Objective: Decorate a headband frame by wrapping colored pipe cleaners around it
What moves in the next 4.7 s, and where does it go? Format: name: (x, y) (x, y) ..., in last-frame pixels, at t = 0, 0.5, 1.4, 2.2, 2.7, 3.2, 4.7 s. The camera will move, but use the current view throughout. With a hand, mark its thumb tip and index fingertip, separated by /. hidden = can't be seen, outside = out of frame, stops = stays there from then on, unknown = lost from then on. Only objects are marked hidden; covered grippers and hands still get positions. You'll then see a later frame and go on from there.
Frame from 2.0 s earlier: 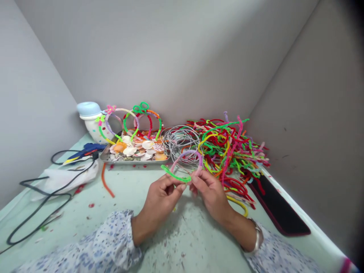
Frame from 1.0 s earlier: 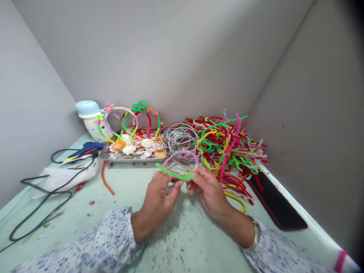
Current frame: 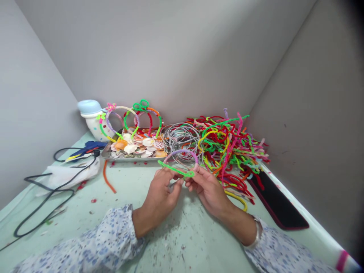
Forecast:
green pipe cleaner: (175, 170) (173, 190) (174, 202) (172, 238) (158, 240) (158, 239) (154, 228)
left hand: (181, 181)/(186, 178) (184, 181)/(190, 179) (178, 183)/(189, 182) (181, 182)/(190, 181) (185, 175)/(186, 184) (186, 177)/(184, 185) (185, 183)/(181, 189)

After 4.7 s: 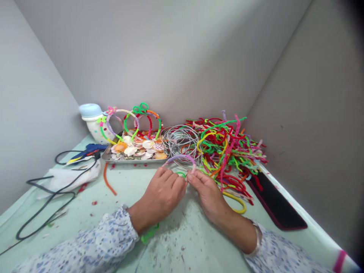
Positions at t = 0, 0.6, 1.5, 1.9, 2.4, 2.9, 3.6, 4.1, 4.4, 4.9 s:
pink and purple wrapped headband: (180, 157) (180, 157) (179, 155) (179, 155) (178, 155) (178, 155) (177, 159) (176, 159) (182, 152) (204, 137)
green pipe cleaner: (154, 229) (163, 225) (160, 217) (170, 172) (169, 170) (168, 171) (171, 184) (171, 187) (171, 189) (174, 181)
left hand: (184, 184)/(180, 190) (183, 183)/(180, 191) (188, 181)/(189, 189) (184, 184)/(188, 186) (184, 186)/(187, 186) (186, 186)/(186, 186) (182, 186)/(186, 186) (181, 192)/(187, 191) (181, 187)/(188, 185) (180, 183)/(181, 164)
right hand: (189, 175)/(187, 181) (189, 175)/(187, 181) (188, 175)/(186, 179) (187, 177)/(184, 180) (187, 177)/(184, 182) (187, 177)/(185, 181) (189, 176)/(185, 181) (189, 175)/(186, 181) (192, 174)/(187, 176) (194, 171)/(192, 171)

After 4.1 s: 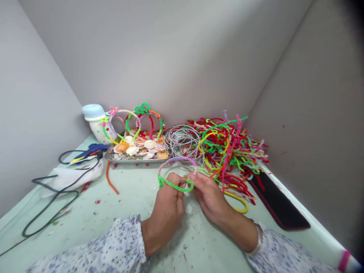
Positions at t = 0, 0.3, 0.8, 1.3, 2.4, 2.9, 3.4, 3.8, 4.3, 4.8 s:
pink and purple wrapped headband: (179, 159) (184, 151) (206, 136) (212, 141) (197, 202) (189, 201) (187, 172) (188, 160) (192, 146) (195, 140)
green pipe cleaner: (174, 187) (173, 188) (176, 180) (170, 164) (141, 194) (145, 176) (151, 176) stops
left hand: (183, 191)/(189, 190) (184, 186)/(191, 184) (182, 182)/(183, 164) (174, 169)/(177, 175) (190, 180)/(191, 178) (184, 179)/(183, 187) stops
right hand: (192, 174)/(188, 181) (194, 173)/(190, 175) (196, 171)/(194, 170) (201, 165)/(199, 164) (191, 177)/(190, 177) (188, 181)/(185, 177) (189, 182)/(184, 181) (189, 181)/(183, 179) stops

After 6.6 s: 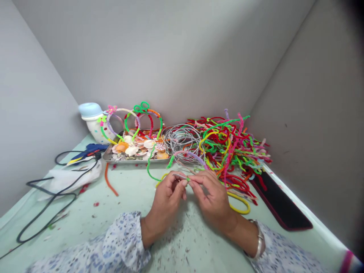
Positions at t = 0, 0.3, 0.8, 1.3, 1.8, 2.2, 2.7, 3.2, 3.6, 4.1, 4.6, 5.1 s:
pink and purple wrapped headband: (187, 153) (186, 155) (186, 154) (186, 155) (191, 148) (193, 146) (193, 147) (193, 151) (193, 153) (192, 156) stops
green pipe cleaner: (151, 175) (150, 177) (149, 175) (149, 176) (157, 180) (162, 171) (167, 168) (166, 168) (167, 169) (167, 170) (170, 169) (174, 165)
left hand: (186, 180)/(188, 182) (185, 181)/(187, 181) (185, 182)/(187, 184) (185, 181)/(186, 180) (187, 180)/(189, 185) (186, 178)/(187, 188) (184, 176)/(185, 189) (184, 175)/(185, 188) (184, 177)/(182, 188) (185, 175)/(183, 186) (185, 175)/(183, 182) (187, 175)/(186, 180)

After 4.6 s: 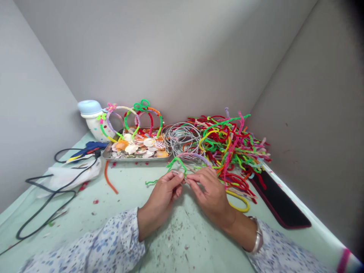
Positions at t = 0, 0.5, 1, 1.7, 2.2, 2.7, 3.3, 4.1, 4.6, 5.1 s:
pink and purple wrapped headband: (191, 155) (191, 155) (191, 155) (191, 155) (191, 154) (191, 154) (192, 153) (196, 148) (196, 146) (188, 155)
green pipe cleaner: (170, 167) (174, 163) (175, 164) (175, 164) (176, 164) (175, 166) (178, 162) (172, 162) (168, 174) (170, 179)
left hand: (185, 173)/(183, 180) (187, 173)/(185, 178) (187, 174)/(184, 178) (188, 174)/(185, 176) (186, 175)/(186, 178) (187, 175)/(187, 177) (188, 176)/(188, 177) (184, 180)/(181, 178) (185, 185)/(189, 181) (189, 180)/(188, 178)
right hand: (190, 180)/(187, 180) (191, 180)/(188, 179) (190, 180)/(188, 180) (190, 180)/(188, 179) (192, 178)/(187, 174) (191, 180)/(186, 176) (193, 179)/(190, 174) (196, 177)/(188, 171) (199, 174)/(192, 170) (195, 182)/(187, 177)

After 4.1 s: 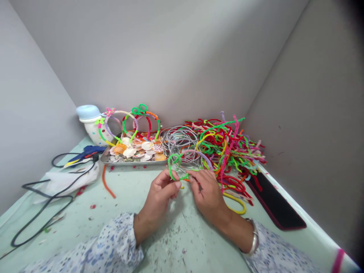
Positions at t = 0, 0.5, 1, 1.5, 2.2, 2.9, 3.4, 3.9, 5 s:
pink and purple wrapped headband: (193, 151) (193, 149) (185, 158) (185, 159) (184, 158) (185, 156) (188, 154) stops
green pipe cleaner: (169, 165) (165, 178) (168, 183) (167, 186) (165, 196) (164, 194) (161, 197) (161, 197) (161, 206)
left hand: (181, 183)/(178, 181) (182, 188)/(185, 185) (186, 183)/(185, 181) (185, 181)/(186, 182) (186, 181)/(184, 183) (182, 178)/(183, 186) (185, 175)/(181, 185) unknown
right hand: (193, 180)/(186, 174) (196, 177)/(190, 173) (192, 185)/(184, 180) (192, 185)/(187, 180) (192, 184)/(188, 181) (190, 185)/(185, 183) (192, 185)/(186, 184) (193, 185)/(185, 184) (192, 184)/(187, 186)

